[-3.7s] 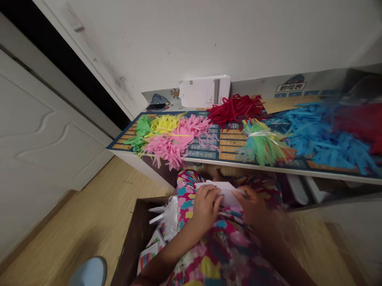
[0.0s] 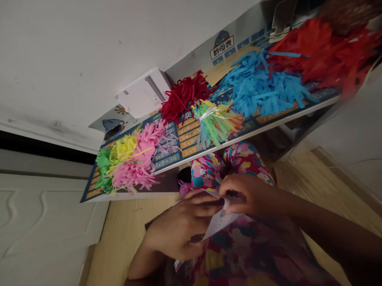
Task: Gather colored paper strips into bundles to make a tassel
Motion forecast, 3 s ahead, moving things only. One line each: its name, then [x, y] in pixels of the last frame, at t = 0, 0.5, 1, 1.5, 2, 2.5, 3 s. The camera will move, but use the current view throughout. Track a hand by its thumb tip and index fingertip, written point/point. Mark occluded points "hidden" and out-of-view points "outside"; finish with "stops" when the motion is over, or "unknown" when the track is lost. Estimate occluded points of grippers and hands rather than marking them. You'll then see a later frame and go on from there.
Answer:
white printed packaging card: [220, 218] [221, 219] [217, 221] [217, 216] [213, 222] [210, 219] [211, 212]
left hand: [211, 243]/[223, 243] [209, 249]/[227, 232] [212, 280]/[225, 210] [222, 240]/[220, 222] [218, 212]/[221, 202] [219, 207]/[218, 206] [192, 200]/[198, 197]
right hand: [225, 209]/[219, 199] [227, 212]/[225, 201] [226, 215]/[229, 208] [226, 216]/[226, 213] [225, 214]/[227, 215] [221, 213]/[220, 214] [226, 199]/[224, 204]

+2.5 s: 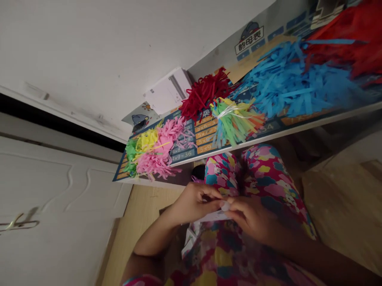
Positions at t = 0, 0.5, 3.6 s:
white printed packaging card: [217, 214] [219, 208] [223, 176]
left hand: [227, 204]/[226, 204] [202, 193]/[207, 191] [191, 191]/[190, 192]
right hand: [229, 211]/[227, 212] [236, 199]/[234, 203] [237, 186]/[242, 189]

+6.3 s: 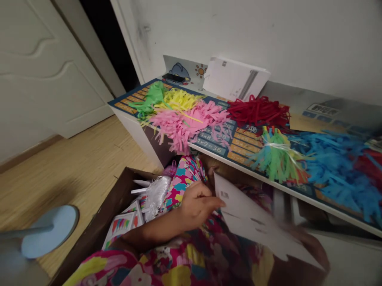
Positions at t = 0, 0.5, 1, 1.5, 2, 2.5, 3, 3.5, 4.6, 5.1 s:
white printed packaging card: [260, 222] [228, 191] [223, 185] [222, 187] [221, 188] [221, 187] [217, 186] [191, 207] [236, 197] [235, 201]
left hand: [218, 205]/[225, 206] [213, 210]/[207, 200] [210, 203]/[203, 201] [211, 201]/[205, 207] [211, 207]/[205, 193] [211, 203]/[204, 194] [211, 200]/[208, 200] [186, 194]/[181, 193] [232, 167]/[234, 167] [223, 166]/[228, 178]
right hand: [283, 239]/[286, 233] [236, 220]/[239, 219] [231, 205]/[231, 215] [226, 206]/[228, 217] [224, 206]/[227, 212] [229, 205]/[237, 204] [220, 204]/[219, 208] [197, 189]/[196, 179] [269, 183]/[264, 184] [257, 192]/[256, 192]

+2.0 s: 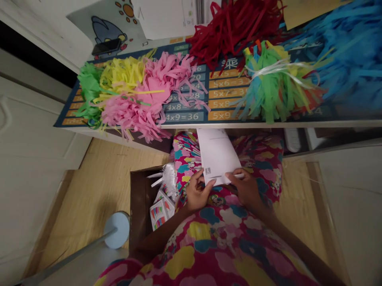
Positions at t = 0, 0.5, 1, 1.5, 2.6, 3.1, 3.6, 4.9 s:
white printed packaging card: [218, 156] [217, 155] [212, 157] [184, 197] [225, 171] [222, 180] [224, 179] [250, 173]
left hand: [213, 180]/[203, 169] [212, 177]/[203, 169] [209, 176]/[209, 174] [175, 187]/[169, 189] [199, 144]/[207, 140] [175, 155]/[202, 158] [195, 151]/[204, 154] [226, 167]/[224, 168]
right hand: [227, 173]/[233, 175] [231, 170]/[241, 163] [221, 173]/[223, 175] [181, 180]/[179, 167] [262, 137]/[259, 137] [248, 155]/[250, 153] [247, 146]/[238, 148] unknown

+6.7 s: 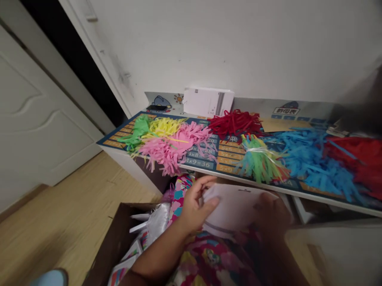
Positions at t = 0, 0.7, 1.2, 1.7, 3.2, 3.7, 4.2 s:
white printed packaging card: [234, 209] [232, 207] [242, 212] [237, 204] hidden hidden hidden
tan paper sheet: [282, 126] [282, 126] [282, 126] [282, 126] [282, 126] [309, 123] outside
left hand: [219, 197]/[215, 180] [204, 180]/[202, 172] [230, 194]/[218, 198] [212, 191]/[209, 197] unknown
right hand: [260, 194]/[256, 199] [244, 192]/[242, 205] [248, 190]/[249, 205] [261, 216]/[252, 208] unknown

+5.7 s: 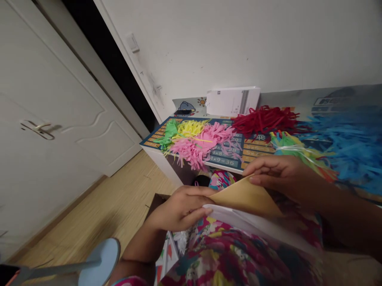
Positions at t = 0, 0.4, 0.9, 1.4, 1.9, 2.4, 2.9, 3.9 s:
white printed packaging card: [257, 228] [254, 229] [254, 228] [254, 229] [254, 232] [247, 214] [268, 194] [270, 195]
tan paper sheet: [248, 199] [245, 204] [245, 206] [245, 207] [245, 208] [249, 182] [245, 166] [256, 169]
left hand: [210, 212]/[218, 213] [210, 214]/[217, 214] [211, 214]/[219, 215] [213, 215]/[220, 217] [214, 216]/[222, 218] [220, 196]/[219, 203] [236, 190]/[236, 198] [246, 195]/[251, 199]
right hand: [246, 180]/[241, 178] [237, 186]/[233, 188] [244, 192]/[233, 198] [240, 190]/[232, 195] [239, 190]/[237, 198] [265, 162]/[263, 168] [241, 195]/[243, 201] [250, 195]/[252, 202]

